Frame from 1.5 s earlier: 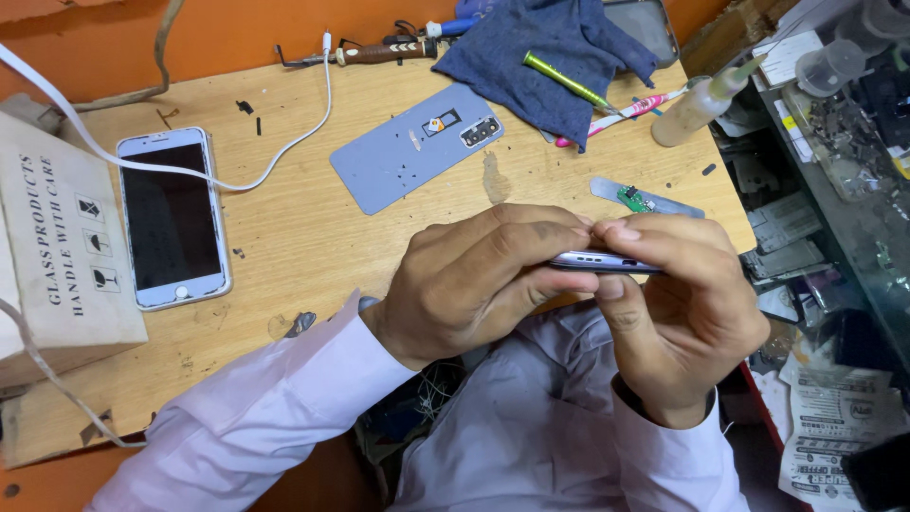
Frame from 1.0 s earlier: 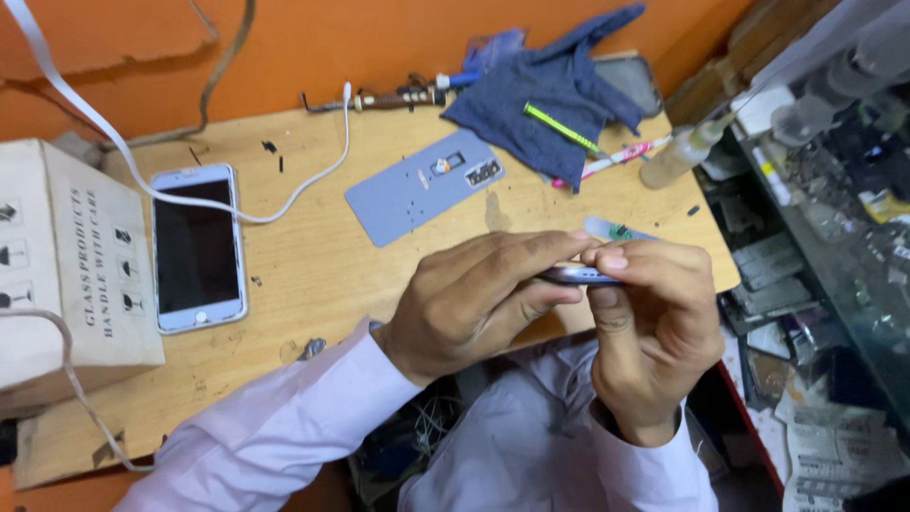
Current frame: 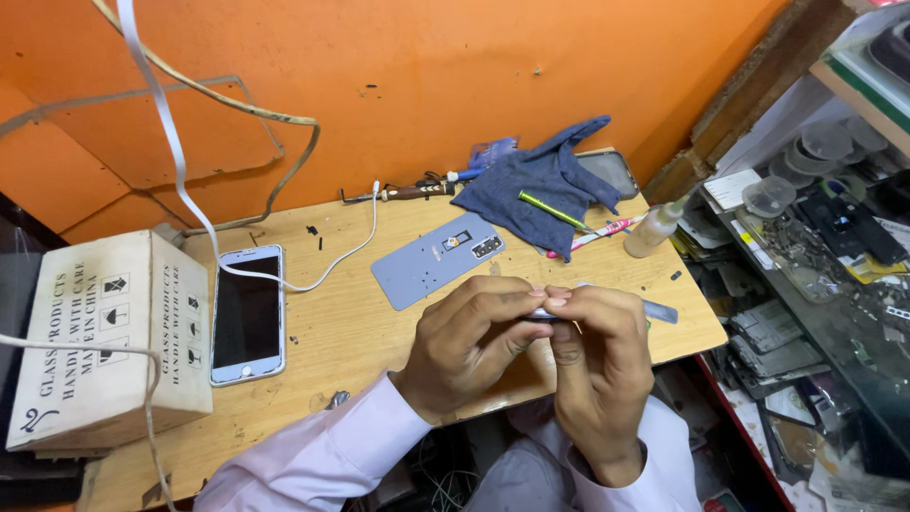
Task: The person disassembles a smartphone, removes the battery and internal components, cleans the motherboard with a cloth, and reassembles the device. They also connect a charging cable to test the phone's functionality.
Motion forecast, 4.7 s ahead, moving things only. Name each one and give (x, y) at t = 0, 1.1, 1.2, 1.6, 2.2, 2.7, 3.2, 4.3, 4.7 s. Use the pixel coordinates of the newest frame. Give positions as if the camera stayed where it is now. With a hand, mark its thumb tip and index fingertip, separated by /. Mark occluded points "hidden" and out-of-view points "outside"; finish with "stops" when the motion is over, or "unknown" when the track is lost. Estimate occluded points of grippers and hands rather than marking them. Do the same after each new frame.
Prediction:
lavender smartphone with back cover removed: (543, 313) (534, 302) (534, 304) (528, 302) (524, 298) (509, 298) (518, 299) (565, 260) (542, 298)
left hand: (544, 330)/(532, 298) (518, 311)/(526, 283) (520, 312)/(529, 287) (516, 308)/(523, 286) (527, 312)/(527, 279) (526, 315)/(528, 287) (519, 314)/(514, 285) (451, 228)/(446, 226) (489, 265)/(480, 213)
right hand: (550, 320)/(564, 299) (541, 320)/(552, 287) (539, 320)/(550, 292) (538, 314)/(547, 294) (553, 313)/(569, 290) (539, 310)/(550, 297) (570, 320)/(586, 299) (587, 250)/(550, 233) (553, 281)/(496, 289)

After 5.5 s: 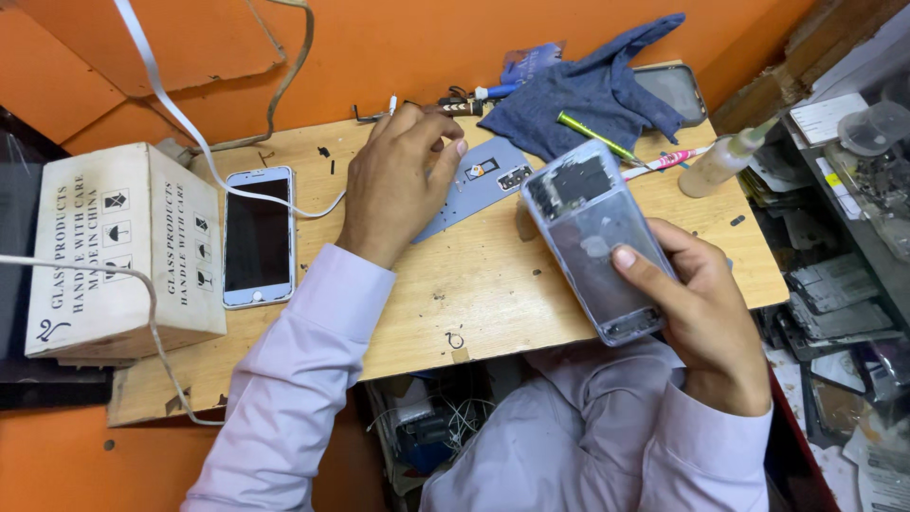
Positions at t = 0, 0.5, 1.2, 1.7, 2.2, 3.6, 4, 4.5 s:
lavender smartphone with back cover removed: (600, 242) (557, 274) (560, 283) (560, 283) (560, 283) (560, 283) (566, 277) (566, 285)
black SIM tray with SIM card: (481, 168) (484, 169) (530, 185) (546, 196) (558, 203) (550, 211) (602, 207) (692, 181)
left hand: (471, 148)/(462, 136) (482, 177)/(467, 170) (517, 192)/(508, 188) (539, 205)/(535, 193) (546, 210)/(549, 195) (547, 216)/(539, 202) (561, 273)/(562, 209) (577, 338)/(583, 244)
right hand: (617, 253)/(602, 217) (570, 281)/(579, 240) (542, 207)/(540, 166) (554, 207)/(556, 189) (565, 211)/(564, 194) (559, 219)/(560, 198) (608, 207)/(611, 191) (702, 182)/(705, 170)

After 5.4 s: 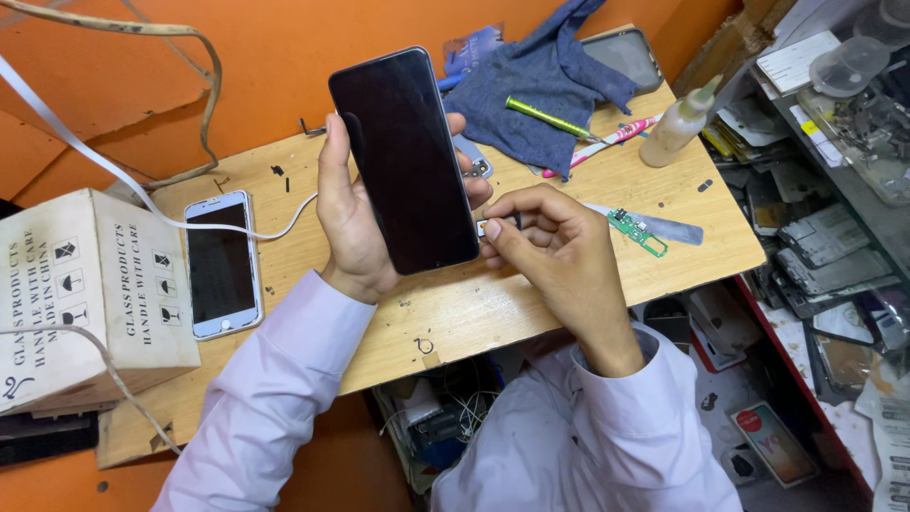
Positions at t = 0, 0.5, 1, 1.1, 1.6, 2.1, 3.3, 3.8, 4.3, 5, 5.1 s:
lavender smartphone with back cover removed: (404, 162) (378, 153) (364, 147) (361, 146) (382, 157) (527, 244) (492, 255) stops
black SIM tray with SIM card: (496, 225) (481, 223) (464, 219) hidden hidden hidden hidden hidden hidden hidden hidden
yellow-green precision screwdriver: (552, 119) (552, 119) (552, 119) (552, 119) (552, 119) (552, 119) (554, 130) (600, 114) (581, 117) (573, 137) (570, 143)
left hand: (322, 117)/(453, 116) (278, 125)/(425, 112) (251, 131)/(415, 121) (250, 133)/(415, 123) (302, 155)/(434, 125) (569, 299)/(528, 198) (408, 158)/(406, 149) (442, 183)/(438, 171) (456, 189)/(446, 174) (471, 201)/(450, 188) (470, 202)/(451, 187)
right hand: (490, 227)/(490, 212) (472, 231)/(516, 205) (464, 237)/(474, 226) (459, 242)/(468, 226) (495, 219)/(496, 195) (553, 221)/(556, 192) (501, 180)/(540, 102) (547, 156)/(598, 76) (523, 148)/(594, 66) (501, 167)/(599, 96) (500, 171)/(585, 106)

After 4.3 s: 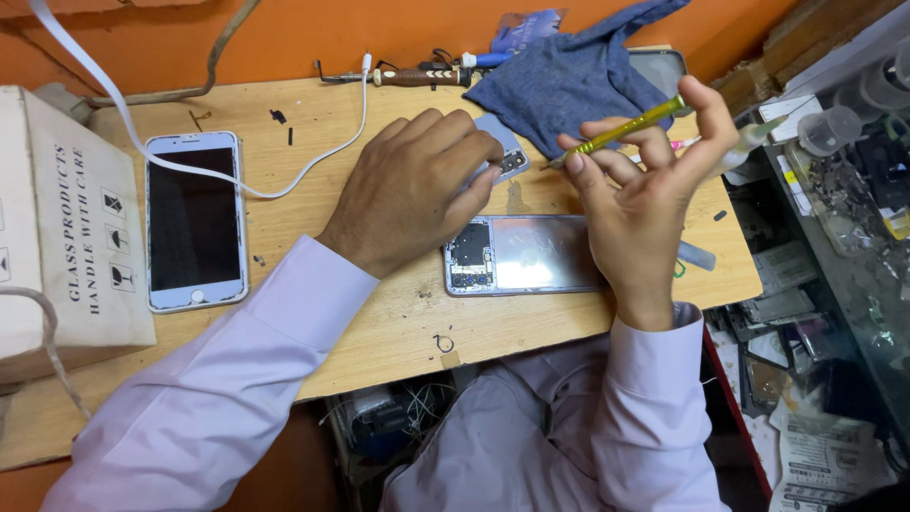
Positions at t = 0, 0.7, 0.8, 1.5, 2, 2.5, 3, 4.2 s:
yellow-green precision screwdriver: (620, 132) (615, 152) (611, 157) (604, 166) (588, 170) (591, 160) (531, 168) (521, 180)
left hand: (496, 182)/(490, 162) (518, 199)/(498, 179) (516, 199)/(499, 179) (514, 200)/(500, 186) (507, 210)/(486, 191) (478, 187)/(461, 164) (443, 156)/(424, 148) (429, 161)/(410, 155)
right hand: (575, 152)/(683, 84) (560, 169)/(693, 118) (556, 172)/(684, 126) (544, 179)/(652, 152) (531, 189)/(628, 151) (532, 193)/(628, 132) (498, 208)/(547, 129) (481, 194)/(522, 138)

